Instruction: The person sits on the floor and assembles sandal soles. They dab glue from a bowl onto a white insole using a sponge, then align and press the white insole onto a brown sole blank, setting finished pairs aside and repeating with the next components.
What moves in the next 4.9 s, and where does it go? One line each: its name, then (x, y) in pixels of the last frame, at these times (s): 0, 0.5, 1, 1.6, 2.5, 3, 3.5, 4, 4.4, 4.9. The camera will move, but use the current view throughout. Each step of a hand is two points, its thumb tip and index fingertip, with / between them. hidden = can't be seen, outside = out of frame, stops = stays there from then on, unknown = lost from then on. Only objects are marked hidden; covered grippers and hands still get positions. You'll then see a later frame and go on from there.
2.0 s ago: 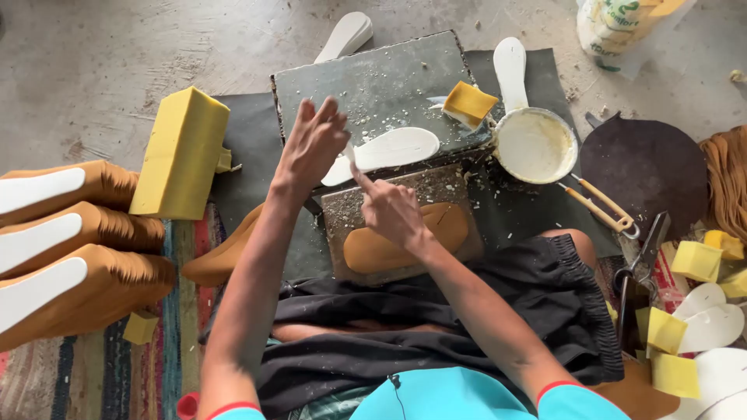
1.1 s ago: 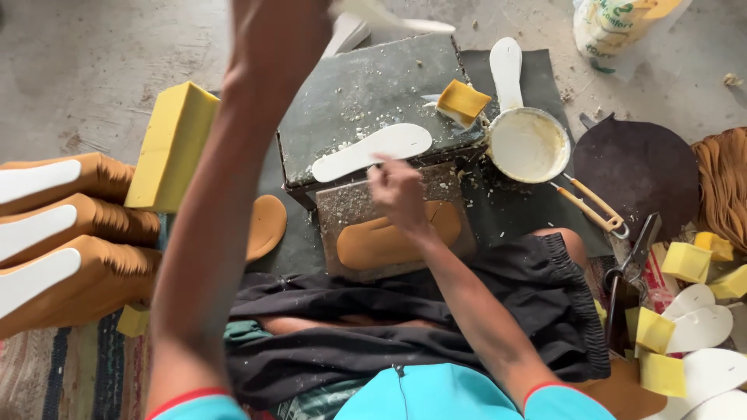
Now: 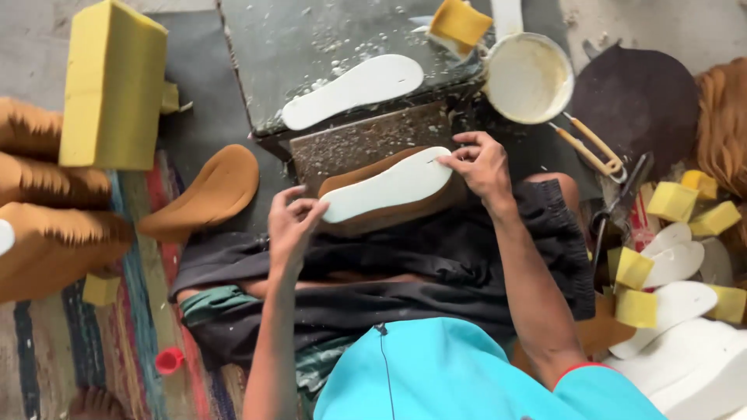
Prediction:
brown sole blank: (205, 198) (205, 198) (205, 198) (205, 198) (369, 240) (405, 163) (391, 184) (392, 183) (387, 179) (387, 179)
yellow-orange glue sponge: (460, 26) (460, 26) (460, 26) (460, 26) (460, 26) (460, 26) (460, 26) (460, 26) (460, 26) (526, 80)
left hand: (324, 204)/(304, 188) (343, 196)/(324, 187) (346, 195)/(324, 186) (185, 215)/(160, 239) (338, 263)/(338, 249) (335, 181)/(335, 167) (336, 204)/(326, 196) (332, 204)/(323, 200) (305, 137)/(293, 119) (300, 144)/(309, 125)
right hand: (441, 159)/(456, 140) (440, 174)/(434, 177) (435, 205)/(398, 178) (509, 168)/(500, 171) (419, 249)/(413, 215) (462, 135)/(466, 130) (434, 165)/(445, 160) (435, 164)/(448, 162) (461, 64)/(491, 39) (535, 95)/(528, 76)

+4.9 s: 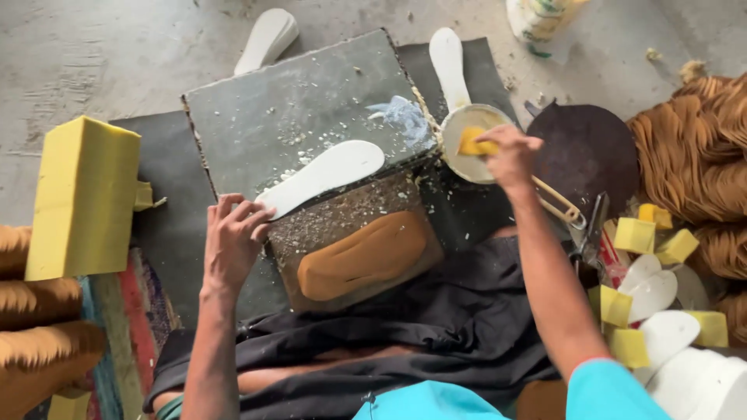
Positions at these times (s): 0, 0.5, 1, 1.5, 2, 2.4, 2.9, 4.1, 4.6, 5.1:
white insole: (321, 176) (321, 176) (321, 176) (321, 176) (321, 176) (321, 176) (321, 176) (332, 151) (358, 272) (369, 256)
yellow-orange glue sponge: (476, 142) (354, 139) (327, 156) (309, 147) (241, 199) (293, 202) (408, 101) (427, 125) stops
left hand: (268, 228)/(275, 209) (259, 215)/(272, 198) (256, 216)/(270, 201) (263, 225)/(267, 207) (351, 139)/(384, 101) (350, 136)/(367, 93) (265, 214)/(229, 185) (251, 178)/(247, 168) (289, 298)/(264, 268) (309, 285)/(278, 264)
right hand: (487, 153)/(478, 137) (377, 157)/(348, 145) (340, 177)/(310, 163) (326, 167)/(319, 151) (267, 223)/(269, 227) (300, 226)/(293, 193) (411, 124)/(415, 98) (438, 167)/(456, 135) (418, 241)/(418, 225) (420, 228)/(431, 209)

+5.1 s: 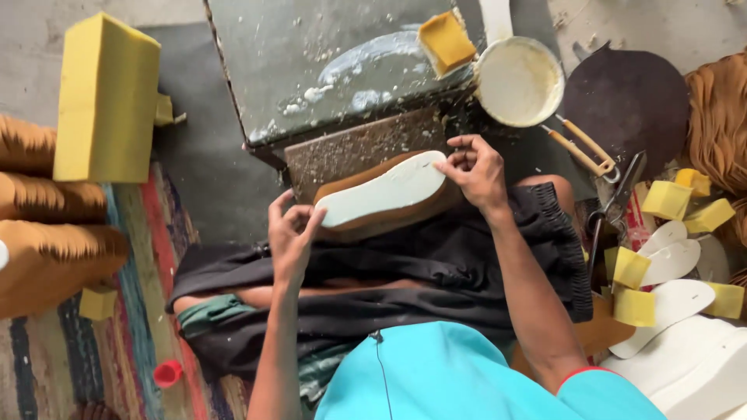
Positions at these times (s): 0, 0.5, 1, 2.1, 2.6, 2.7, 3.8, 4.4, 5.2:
white insole: (382, 190) (379, 198) (378, 194) (409, 182) stops
stack of white insoles: hidden hidden hidden (730, 382) (744, 370) outside (551, 201) (335, 67) (382, 47)
left hand: (320, 214)/(291, 192) (333, 210)/(311, 199) (336, 207)/(315, 198) (306, 207)/(296, 210) (305, 211)/(291, 215) (305, 210)/(291, 214) (455, 239)/(431, 197) (339, 110)/(306, 54) (373, 83)/(362, 13)
right hand: (435, 166)/(448, 148) (430, 188)/(423, 182) (430, 234)/(388, 194) (737, 393)/outside (699, 372)/outside (707, 369)/outside (558, 257)/(585, 219) (502, 210)/(492, 188) (513, 200)/(500, 194)

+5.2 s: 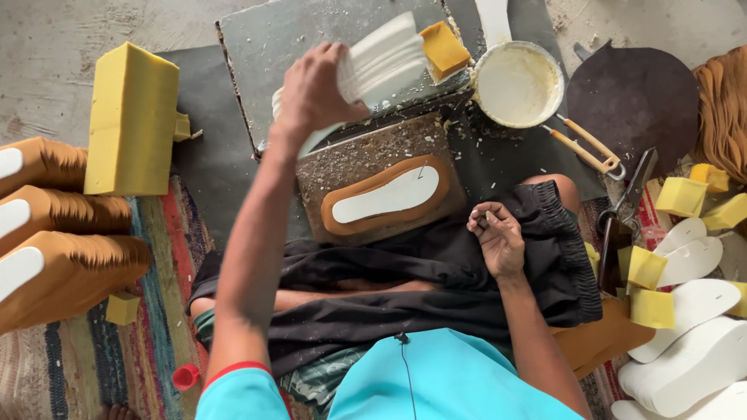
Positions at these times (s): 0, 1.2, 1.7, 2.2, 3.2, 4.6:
white insole: (386, 196) (386, 196) (386, 196) (386, 196) (374, 200) (310, 297)
brown sole blank: (381, 180) (381, 180) (381, 180) (381, 180) (368, 181) (292, 278)
stack of brown soles with glued insoles: (391, 219) (391, 219) (391, 219) (391, 219) (378, 219) (324, 304)
left hand: (355, 104)/(342, 42) (380, 154)/(379, 145) (412, 163)/(392, 138) (363, 177)/(344, 161) (348, 212)/(329, 203) (304, 317)/(301, 283)
right hand: (494, 215)/(482, 209) (449, 149)/(457, 155) (424, 144)/(436, 130) (426, 146)/(435, 141) (420, 162)/(436, 156) (347, 211)/(341, 189)

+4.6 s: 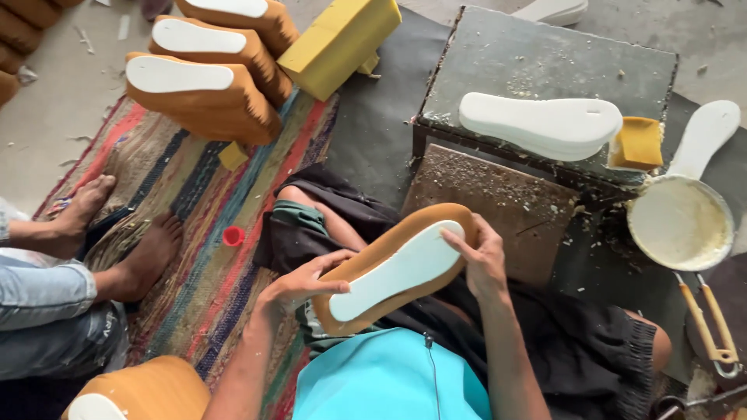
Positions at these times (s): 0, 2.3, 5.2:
left hand: (353, 289)/(364, 262) (159, 327)/(164, 309) (358, 199)/(338, 191)
right hand: (446, 234)/(452, 215) (489, 277)/(480, 275) unknown

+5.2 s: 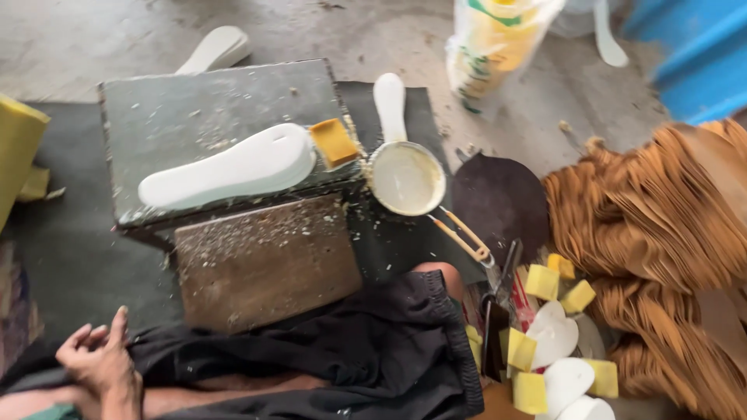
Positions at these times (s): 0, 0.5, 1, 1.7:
left hand: (122, 317)/(88, 327) (124, 337)/(90, 339) (405, 355)/(447, 351) outside

